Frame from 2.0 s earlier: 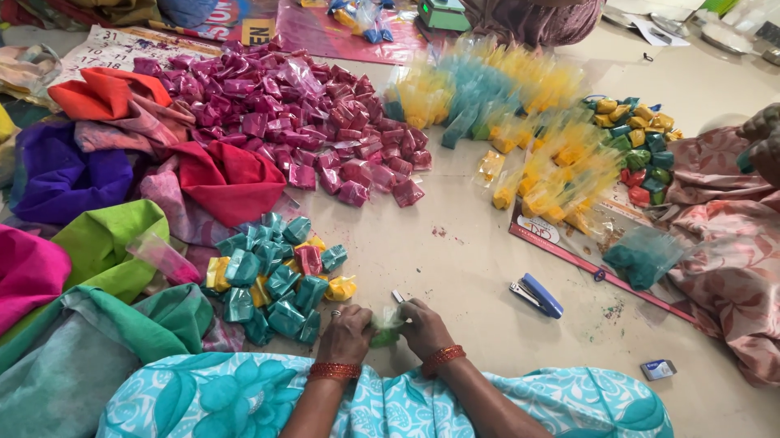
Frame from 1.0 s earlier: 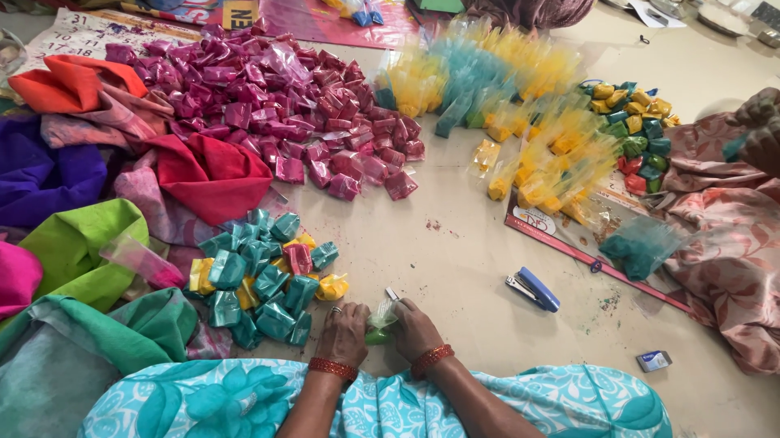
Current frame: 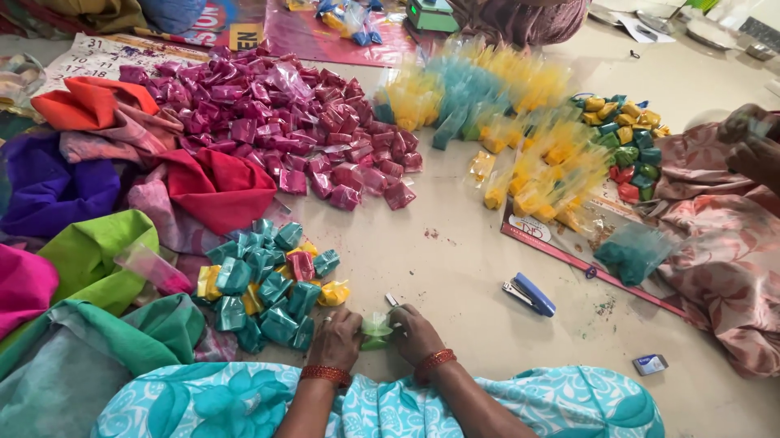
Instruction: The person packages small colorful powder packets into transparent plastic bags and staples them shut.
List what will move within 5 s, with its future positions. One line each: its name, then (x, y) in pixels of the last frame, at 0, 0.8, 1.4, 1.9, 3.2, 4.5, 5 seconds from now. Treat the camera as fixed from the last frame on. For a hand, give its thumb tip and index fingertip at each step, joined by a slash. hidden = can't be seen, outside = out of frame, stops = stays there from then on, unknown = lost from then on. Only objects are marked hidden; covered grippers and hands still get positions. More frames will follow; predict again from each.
green powder packet: (375, 332) (374, 343) (380, 348) (380, 348) (374, 342) (372, 346) (380, 344)
left hand: (362, 334)/(357, 328) (368, 337)/(364, 328) (369, 319)/(371, 313) (371, 325)/(370, 310) (363, 326)/(363, 313) (363, 342)/(365, 336) (371, 342)/(367, 340)
right hand: (396, 331)/(392, 323) (385, 333)/(387, 317) (387, 318)/(387, 311) (393, 319)/(386, 316) (391, 325)/(387, 308) (381, 345)/(379, 342) (399, 335)/(402, 323)

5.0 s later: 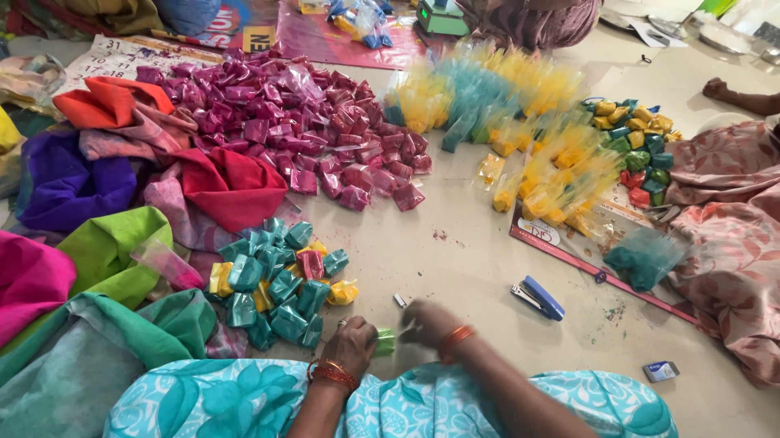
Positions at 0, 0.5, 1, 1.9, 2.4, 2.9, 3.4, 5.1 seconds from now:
green powder packet: (384, 343) (382, 345) (384, 342) (385, 340) (285, 273) (240, 299) stops
blue stapler: (539, 298) (492, 293) (474, 303) (391, 336) (477, 277) (527, 302) stops
bunch of yellow powder bags: (548, 203) (548, 203) (548, 203) (548, 203) (548, 203) (548, 203) (534, 200) (409, 295)
left hand: (375, 341)/(372, 338) (375, 344)/(371, 340) (375, 342)/(372, 339) (377, 343)/(379, 338) (327, 290)/(318, 269) (383, 357)/(386, 329) (379, 337)/(384, 330) (371, 355)/(377, 344)
right hand: (404, 334)/(406, 322) (496, 299)/(499, 298) (467, 303)/(482, 294) (397, 349)/(399, 337) (468, 285)/(480, 274) (546, 221)/(579, 183) (538, 202)/(540, 200) (484, 170)/(486, 175)

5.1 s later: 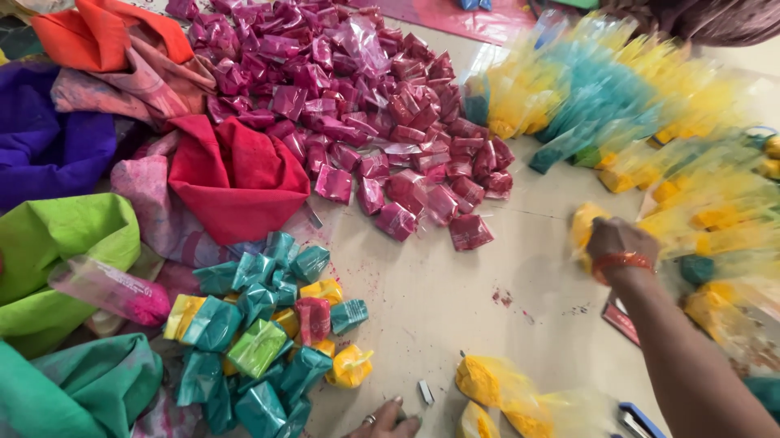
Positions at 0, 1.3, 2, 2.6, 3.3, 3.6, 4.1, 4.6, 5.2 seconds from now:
yellow powder packet: (589, 227) (371, 428) outside outside outside outside outside outside outside
left hand: (402, 431)/(411, 418) outside outside outside (351, 412)/(356, 414) (353, 412)/(358, 414) (347, 406)/(354, 412) (347, 415)/(357, 420) outside
right hand: (598, 230)/(598, 236) (417, 419)/(419, 418) outside outside outside outside outside outside outside

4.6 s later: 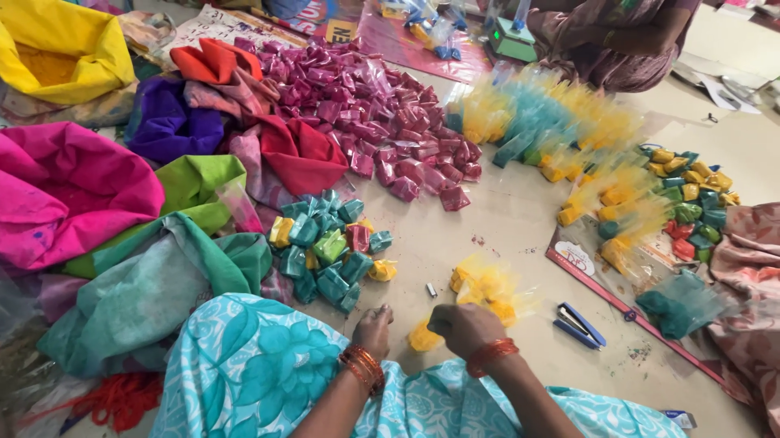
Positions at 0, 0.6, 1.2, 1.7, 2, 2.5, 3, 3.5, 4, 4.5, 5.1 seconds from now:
yellow powder packet: (424, 336) (430, 326) (458, 347) (465, 352) (468, 346) (445, 327) (445, 338) (433, 317) (436, 335) stops
left hand: (387, 305)/(392, 315) (426, 304)/(439, 294) (453, 326)/(467, 327) (474, 334)/(477, 329) (470, 330)/(471, 325) (429, 295)/(439, 292) (430, 297)/(444, 296) (417, 289)/(428, 286) (426, 289)/(447, 270) (425, 293)/(442, 290) (445, 310)/(449, 305)
right hand: (440, 326)/(439, 327) (467, 308)/(461, 291) (475, 310)/(478, 302) (471, 308)/(474, 295) (470, 304)/(476, 293) (491, 287)/(491, 274) (474, 289)/(480, 274) (447, 315)/(460, 303) (465, 322)/(459, 313) (471, 304)/(477, 303) (469, 304)/(478, 289)

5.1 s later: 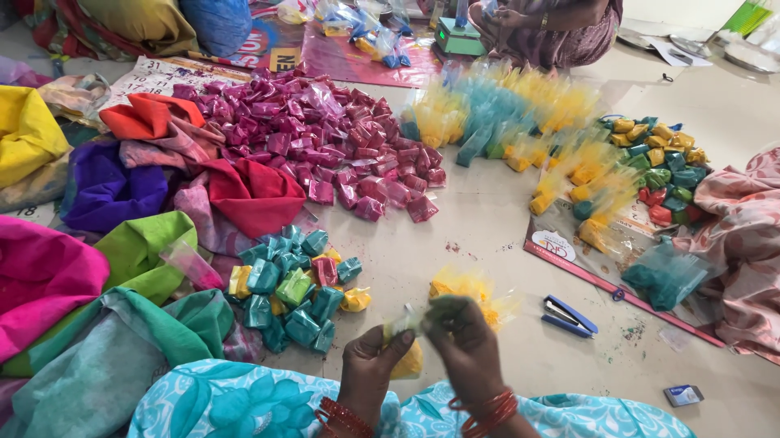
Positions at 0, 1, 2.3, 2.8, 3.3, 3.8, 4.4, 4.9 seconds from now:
yellow powder packet: (406, 356) (395, 344) (397, 341) (396, 352) stops
left hand: (406, 335)/(411, 328) (388, 342)/(382, 334) (395, 336)/(390, 329) (391, 351)/(382, 345) (392, 348)/(382, 342) (392, 351)/(382, 341) stops
right hand: (427, 325)/(434, 306) (404, 344)/(410, 332) (403, 340)/(408, 325) (404, 349)/(413, 340) (404, 347)/(415, 338) (401, 351)/(412, 342) stops

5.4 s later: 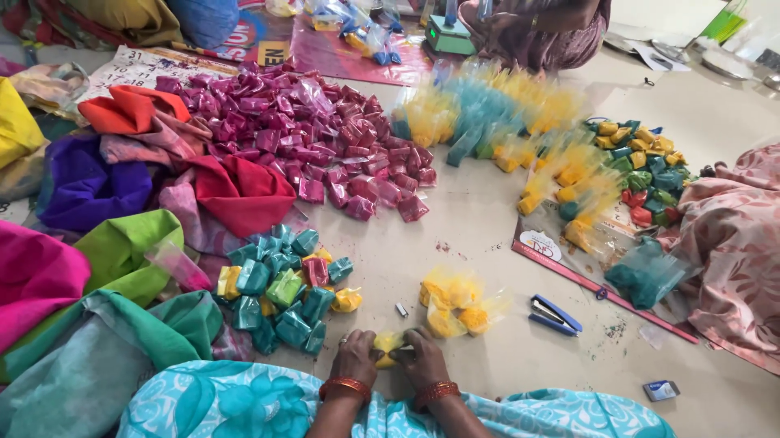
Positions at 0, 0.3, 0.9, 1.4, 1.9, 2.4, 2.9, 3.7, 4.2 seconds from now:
yellow powder packet: (388, 349) (387, 351) (388, 361) (400, 366) (394, 366) (397, 363) (389, 362) (391, 352) (384, 352)
left hand: (378, 351)/(373, 340) (378, 353)/(370, 345) (384, 341)/(376, 347) (374, 331)/(381, 336) (382, 337)/(383, 338) (379, 341)/(381, 336) (383, 339)/(376, 326) (382, 339)/(386, 335) (377, 351)/(374, 342)
right hand: (392, 352)/(404, 339) (395, 351)/(402, 340) (395, 343)/(403, 346) (407, 336)/(400, 329) (406, 337)/(395, 325) (410, 339)/(408, 334) (406, 343)/(401, 330) (404, 342)/(402, 337) (560, 275)/(554, 271)

